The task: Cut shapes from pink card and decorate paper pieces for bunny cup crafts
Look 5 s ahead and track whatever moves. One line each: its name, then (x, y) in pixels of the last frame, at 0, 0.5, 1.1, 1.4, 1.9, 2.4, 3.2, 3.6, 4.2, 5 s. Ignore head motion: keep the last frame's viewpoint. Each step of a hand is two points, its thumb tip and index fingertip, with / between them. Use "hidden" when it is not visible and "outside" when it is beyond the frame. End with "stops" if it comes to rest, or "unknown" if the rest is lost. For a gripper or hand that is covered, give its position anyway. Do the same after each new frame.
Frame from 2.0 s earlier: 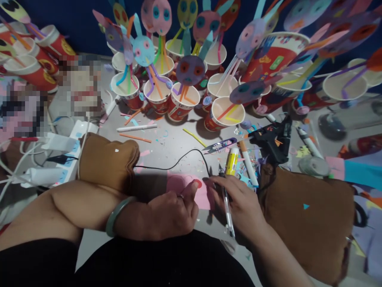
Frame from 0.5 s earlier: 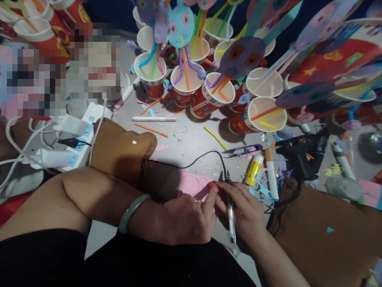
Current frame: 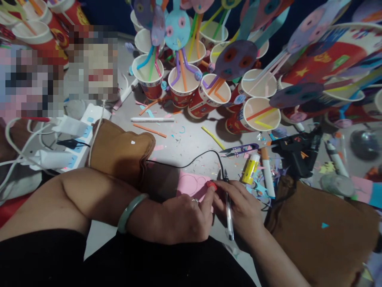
clear pen: (229, 212) (227, 195) (224, 174) (220, 163) (223, 162) (230, 167) (246, 180) (255, 200) (236, 221) (208, 223)
left hand: (203, 212)/(206, 199) (204, 214)/(206, 198) (199, 210)/(203, 202) (199, 209)/(202, 203) (196, 211)/(201, 206) (195, 211)/(200, 206) (194, 212)/(199, 205) (198, 208)/(216, 198) (201, 204)/(211, 190) (201, 199)/(209, 189)

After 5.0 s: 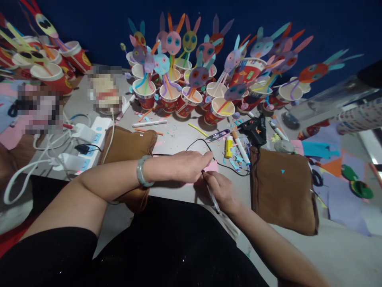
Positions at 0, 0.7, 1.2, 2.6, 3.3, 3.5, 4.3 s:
clear pen: (211, 192) (211, 192) (221, 188) hidden (273, 175) (294, 180) (266, 152)
small red bottle cap: hidden hidden hidden hidden (248, 152) (267, 157) hidden
left hand: (201, 172)/(205, 165) (202, 172)/(206, 166) (198, 170)/(206, 165) (199, 166)/(208, 163) (198, 142)/(204, 138) (198, 143)/(204, 138) (203, 177)/(200, 153)
right hand: (206, 179)/(200, 179) (205, 178)/(203, 181) (210, 176)/(209, 179) unknown

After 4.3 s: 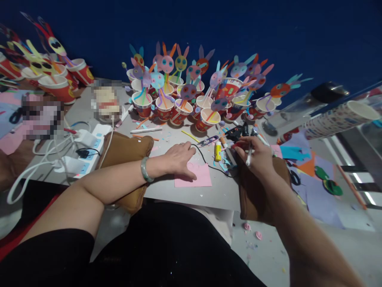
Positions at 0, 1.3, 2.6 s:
pink card with traced circles: (196, 176) (196, 176) (203, 145)
clear pen: (249, 155) (262, 159) (260, 137)
left hand: (196, 178)/(192, 156) (187, 178)/(190, 163) (195, 147)/(192, 138)
right hand: (235, 148)/(239, 140) (258, 152)/(259, 145) (260, 141)/(256, 133)

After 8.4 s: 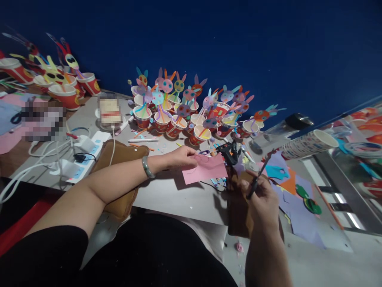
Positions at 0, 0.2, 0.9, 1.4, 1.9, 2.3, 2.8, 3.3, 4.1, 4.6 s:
pink card with traced circles: (205, 168) (204, 175) (215, 157) (210, 146) (208, 141) (210, 148) (210, 148) (210, 148) (209, 149) (209, 152)
black-handled scissors: (257, 177) (246, 179) (253, 170) (234, 180) (210, 182) (212, 176) (214, 174) (213, 173) (214, 174) (216, 171)
left hand: (197, 165)/(197, 165) (195, 168)/(194, 168) (209, 163)/(204, 168) (204, 151)/(199, 160) (203, 147)/(200, 157) (205, 153)/(201, 162) (202, 153)/(199, 163) (202, 153)/(200, 162) (202, 154)/(200, 162) (204, 157)/(200, 166)
right hand: (239, 180)/(244, 182) (224, 185)/(235, 187) (223, 169)/(235, 173) (218, 182)/(219, 182) (199, 192)/(202, 188) (203, 184)/(205, 181) (206, 181)/(204, 179) (208, 178)/(205, 184) (206, 178)/(205, 184) (209, 174)/(207, 181)

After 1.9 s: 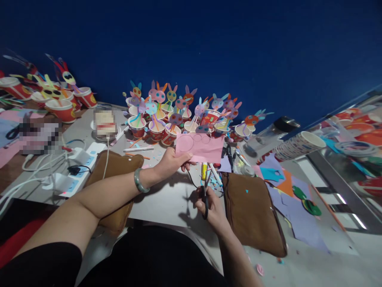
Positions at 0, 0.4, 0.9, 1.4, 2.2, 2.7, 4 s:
pink card with traced circles: (200, 147) (202, 154) (202, 154) (202, 154) (202, 155) (202, 158) (202, 162)
black-handled scissors: (205, 188) (206, 183) (208, 180) (208, 179) (208, 180) (210, 177) (210, 180)
left hand: (195, 154)/(193, 164) (198, 160)/(195, 169) (195, 159)/(193, 169) (195, 160)/(194, 169) (195, 161)/(194, 168) (197, 164)/(194, 173) (195, 168)/(193, 174)
right hand: (194, 199)/(198, 194) (197, 191)/(200, 188) (200, 187)/(199, 186) (202, 185)/(200, 190) (200, 184)/(201, 191) (203, 181)/(202, 187) (202, 182)/(203, 194)

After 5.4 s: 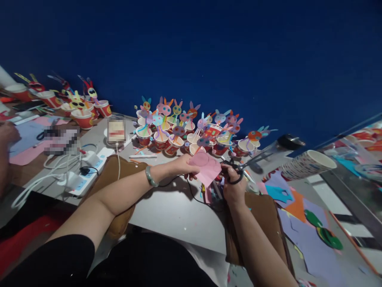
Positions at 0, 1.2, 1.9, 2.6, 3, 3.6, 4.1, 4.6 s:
pink card with traced circles: (205, 167) (202, 169) (206, 162) (206, 167) (215, 162) (205, 149) (206, 152) (204, 153)
black-handled scissors: (238, 167) (229, 170) (234, 173) (232, 170) (231, 176) (210, 177) stops
left hand: (199, 171)/(198, 174) (202, 162)/(198, 162) (206, 166)/(201, 168) (200, 170)/(194, 171) (215, 180)/(211, 176) (207, 157)/(202, 165) (209, 161)/(204, 165) (208, 161)/(203, 165)
right hand: (227, 165)/(220, 165) (210, 174)/(214, 178) (214, 173)/(217, 178) (213, 172)/(214, 179) (216, 170)/(217, 180) (205, 180)/(204, 180) (204, 186)/(202, 184) (205, 185)/(205, 185)

